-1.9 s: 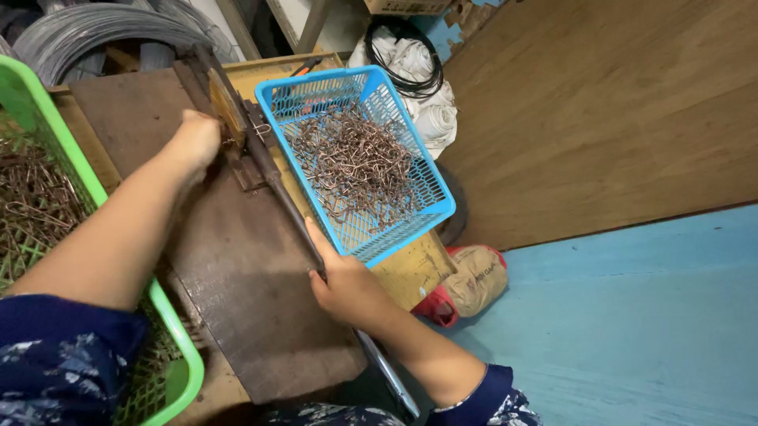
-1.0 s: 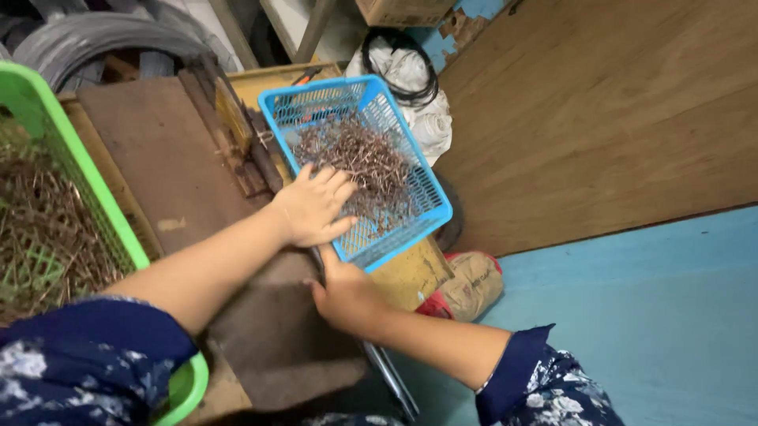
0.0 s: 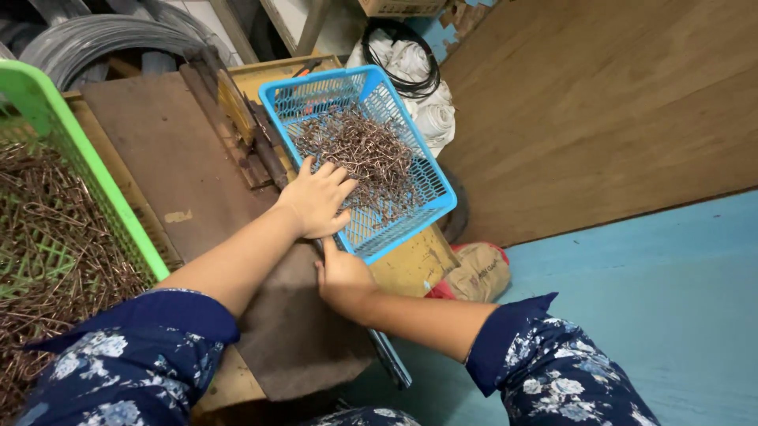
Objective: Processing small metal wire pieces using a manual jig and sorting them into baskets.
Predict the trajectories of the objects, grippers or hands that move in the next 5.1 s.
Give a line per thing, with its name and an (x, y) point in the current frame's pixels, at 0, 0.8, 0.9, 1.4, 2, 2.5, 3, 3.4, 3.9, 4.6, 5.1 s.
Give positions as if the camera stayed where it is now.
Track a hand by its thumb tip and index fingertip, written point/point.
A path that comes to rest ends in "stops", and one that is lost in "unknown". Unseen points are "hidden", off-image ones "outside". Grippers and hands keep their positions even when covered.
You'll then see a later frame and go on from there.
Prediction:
long metal jig lever: (313, 231) (312, 232) (313, 230) (307, 230) (336, 219) (337, 206) (303, 229) (305, 230) (303, 230) (313, 208) (308, 209)
copper wire hairpin piece: (245, 142) (245, 142) (245, 142) (235, 136) (228, 135) (222, 183) (228, 130) hidden hidden hidden hidden
left hand: (350, 215)/(346, 192) (353, 211)/(352, 186) (343, 199)/(338, 176) (227, 140)/(218, 137) (213, 136)/(217, 138) (207, 176)/(206, 174) (223, 133)/(224, 117) (230, 201)/(233, 185) (240, 209)/(246, 204) (54, 221)/(9, 196) (108, 240)/(28, 225)
right hand: (318, 264)/(325, 240) (315, 263)/(324, 239) (316, 263)/(325, 235) (312, 270)/(310, 219) (332, 246)/(320, 174) (333, 235)/(323, 165) (313, 276)/(311, 218) (313, 273)/(314, 220) (313, 274)/(313, 225) (328, 255)/(328, 209) (327, 259)/(324, 211)

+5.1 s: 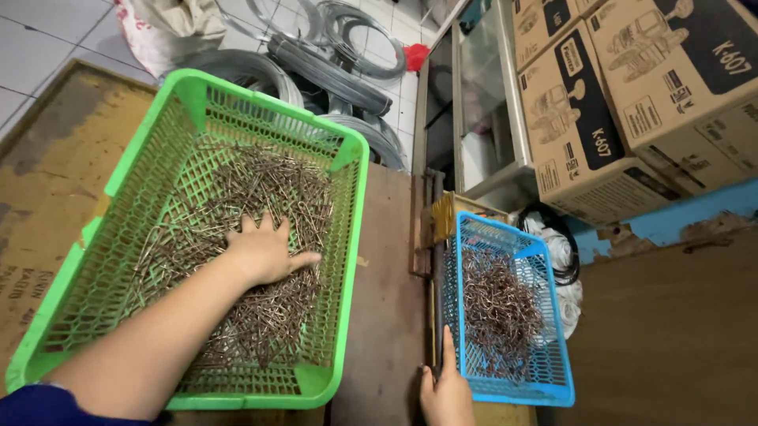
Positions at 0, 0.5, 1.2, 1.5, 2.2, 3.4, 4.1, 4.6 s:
left hand: (323, 253)/(286, 217) (288, 277)/(275, 265) (290, 294)/(273, 273) (277, 268)/(274, 255) (305, 328)/(318, 268) (308, 213)/(310, 216) (289, 228)/(316, 204) (288, 227)/(305, 180)

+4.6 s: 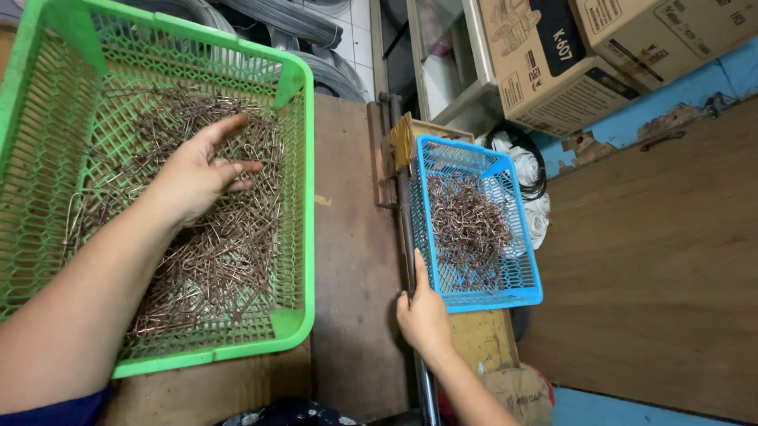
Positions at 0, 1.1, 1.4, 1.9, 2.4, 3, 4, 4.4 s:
long metal jig lever: (409, 248) (411, 253) (412, 260) (448, 256) (450, 257) (427, 256) (415, 261) (410, 266)
copper wire hairpin piece: (242, 169) (250, 174) (299, 173) (358, 171) (374, 166) (388, 169) (402, 171) (402, 171)
left hand: (234, 172)/(243, 117) (256, 180)/(249, 162) (280, 190)/(280, 176) (344, 168)/(342, 173) (369, 170)/(370, 171) (374, 175)/(375, 164) (456, 253)/(461, 223) (453, 257)/(461, 229)
right hand: (406, 296)/(420, 250) (403, 292)/(421, 249) (400, 292)/(421, 248) (436, 285)/(447, 229) (439, 286)/(448, 231) (418, 293)/(432, 244) (402, 300)/(423, 264) (406, 305)/(416, 271)

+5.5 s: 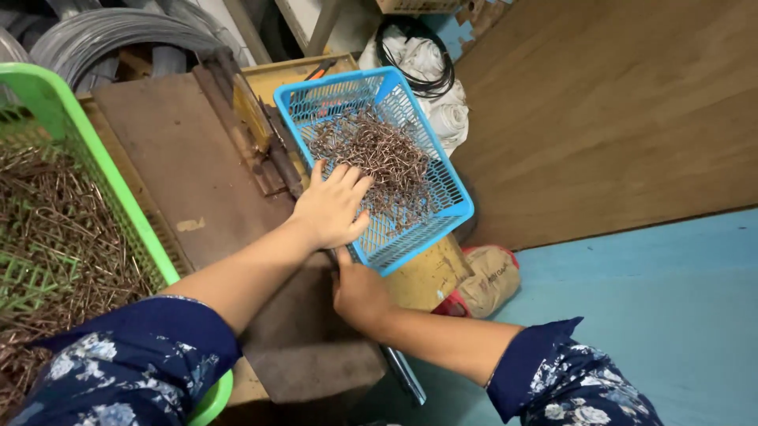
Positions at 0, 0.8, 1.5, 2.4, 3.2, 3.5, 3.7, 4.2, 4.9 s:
long metal jig lever: (322, 237) (329, 240) (349, 241) (322, 236) (325, 236) (326, 223) (327, 214) stops
copper wire hairpin piece: (263, 154) (251, 154) (241, 155) (270, 177) hidden hidden hidden hidden hidden
left hand: (367, 218)/(369, 183) (284, 193)/(274, 188) (229, 156)/(229, 153) (272, 173)/(265, 191) (190, 271)/(189, 253) (74, 256)/(25, 230) (119, 273)/(27, 227) (116, 305)/(87, 283) (89, 285)/(78, 304)
right hand: (336, 275)/(340, 250) (334, 282)/(338, 230) (345, 273)/(344, 209) (328, 279)/(333, 230) (330, 275)/(333, 229) (336, 268)/(343, 226) (340, 261)/(345, 223) stops

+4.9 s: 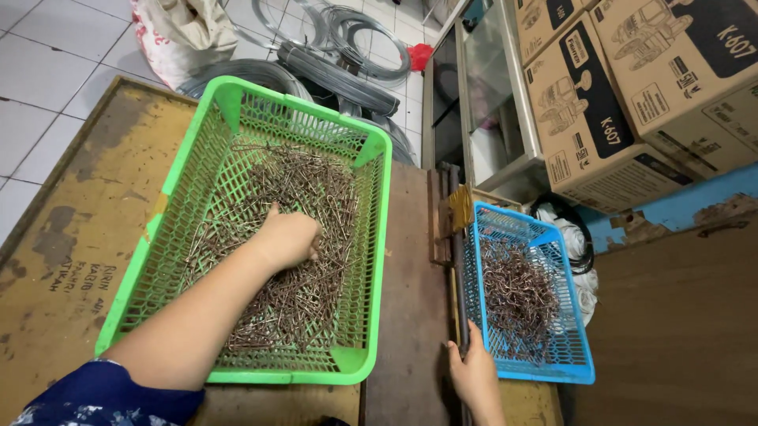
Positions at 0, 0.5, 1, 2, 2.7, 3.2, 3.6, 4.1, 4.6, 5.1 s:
long metal jig lever: (459, 305) (459, 304) (460, 305) (460, 321) (521, 313) (517, 315) (511, 312) (469, 310) (466, 316) (468, 321)
copper wire hairpin piece: hidden (320, 198) (324, 209) (349, 230) (435, 228) (439, 226) (443, 225) (452, 228) (474, 229) (474, 229)
left hand: (320, 252)/(310, 259) (314, 230)/(320, 189) (320, 224)/(318, 230) (331, 237)/(331, 228) (413, 231)/(404, 225) (415, 226)/(411, 225) (423, 226)/(423, 221) (429, 230)/(426, 222) (472, 263)/(477, 234) (515, 333)/(514, 300)
right hand: (452, 343)/(468, 321) (452, 344)/(467, 321) (451, 345)/(465, 324) (447, 349)/(471, 307) (513, 323)/(521, 282) (508, 332)/(515, 287) (507, 334)/(511, 290) (461, 347)/(477, 308) (456, 352)/(472, 315) (451, 354)/(469, 332)

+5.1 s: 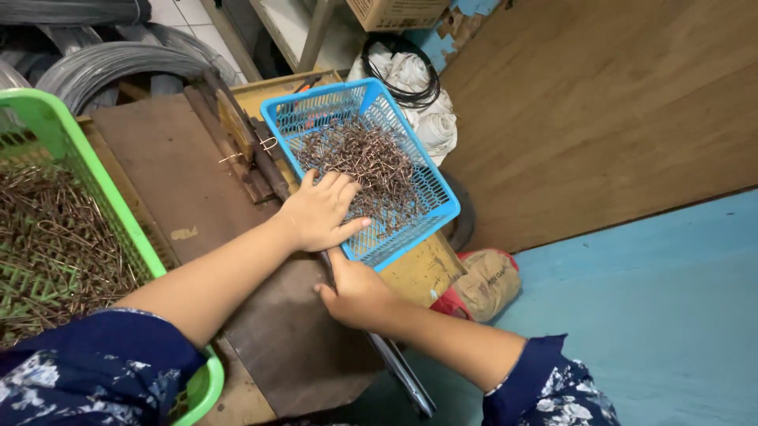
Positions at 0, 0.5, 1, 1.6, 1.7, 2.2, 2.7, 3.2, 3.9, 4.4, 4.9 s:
long metal jig lever: (320, 243) (315, 244) (316, 243) (311, 244) (310, 247) (311, 250) (323, 252) (338, 222) (306, 241) (307, 245) (315, 226)
copper wire hairpin piece: (246, 151) (246, 151) (246, 151) (239, 160) (238, 161) (233, 167) (230, 168) (233, 217) hidden hidden hidden
left hand: (368, 224)/(356, 188) (368, 229)/(359, 198) (364, 230)/(356, 204) (275, 179)/(264, 179) (233, 179)/(203, 152) (227, 164)/(225, 158) (224, 168)/(228, 164) (215, 208)/(216, 206) (227, 181)/(212, 121) (130, 280)/(104, 228) (129, 281)/(84, 253)
right hand: (316, 290)/(328, 251) (315, 276)/(329, 263) (318, 277)/(332, 265) (314, 281)/(317, 233) (315, 281)/(315, 233) (311, 290)/(311, 235) (326, 280)/(320, 218) (338, 253)/(324, 186) (317, 286)/(316, 234) (316, 286)/(316, 234) (330, 272)/(329, 225)

